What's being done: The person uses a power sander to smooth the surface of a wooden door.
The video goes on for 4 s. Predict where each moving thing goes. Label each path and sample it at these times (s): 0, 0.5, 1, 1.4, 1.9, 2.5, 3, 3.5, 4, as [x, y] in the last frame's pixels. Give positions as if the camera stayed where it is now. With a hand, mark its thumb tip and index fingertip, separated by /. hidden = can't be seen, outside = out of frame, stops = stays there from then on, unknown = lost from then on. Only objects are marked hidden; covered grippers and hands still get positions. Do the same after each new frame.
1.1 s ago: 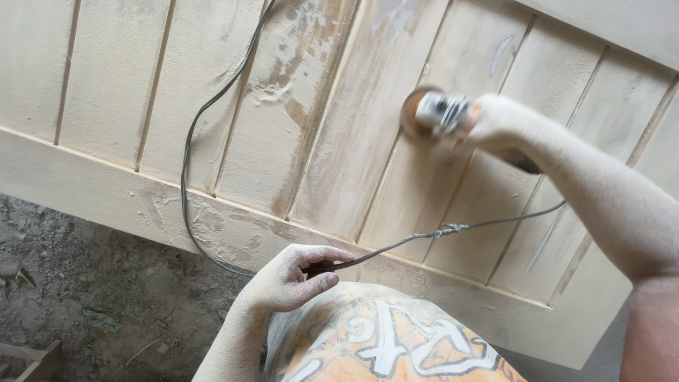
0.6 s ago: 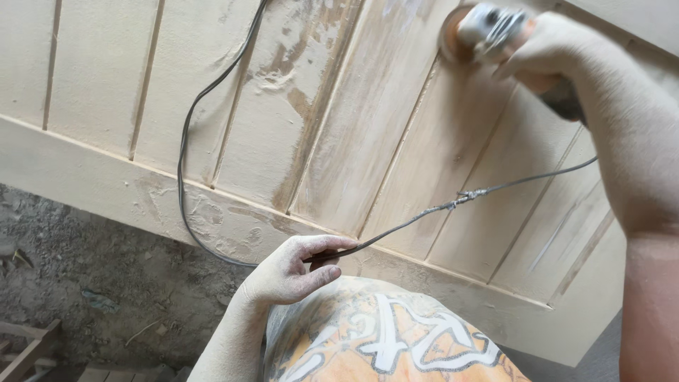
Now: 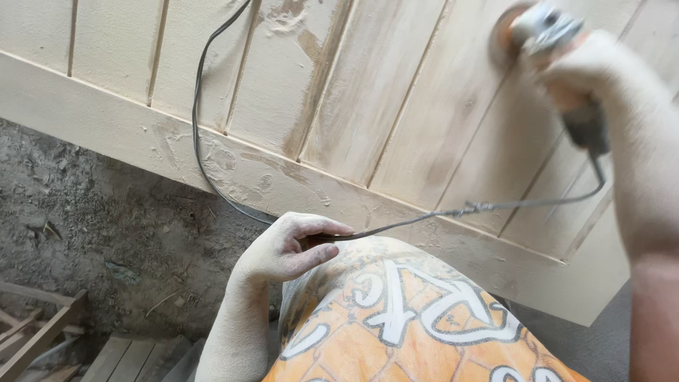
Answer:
angle grinder with sanding disc: [554, 53] [490, 191] [605, 19] [592, 78] [454, 163] outside [511, 112] [392, 172] [328, 131]
dark grey power cord: [337, 238] [355, 296] [359, 284] [320, 292] [307, 293] [301, 281] [277, 335] [210, 305] [64, 251]
left hand: [338, 249]/[351, 230] [354, 310]/[360, 287] [358, 301]/[357, 278] [317, 285]/[308, 288] [302, 280]/[290, 291] [298, 274]/[292, 283] [270, 321]/[258, 340] [194, 277]/[197, 287] [33, 221]/[43, 236]
right hand: [538, 68]/[546, 59] [493, 218]/[493, 193] [580, 52]/[597, 31] [560, 103]/[576, 89] [467, 184]/[476, 166] [499, 32]/[510, 16] [491, 142]/[493, 134] [384, 200]/[401, 180] [324, 156]/[343, 142]

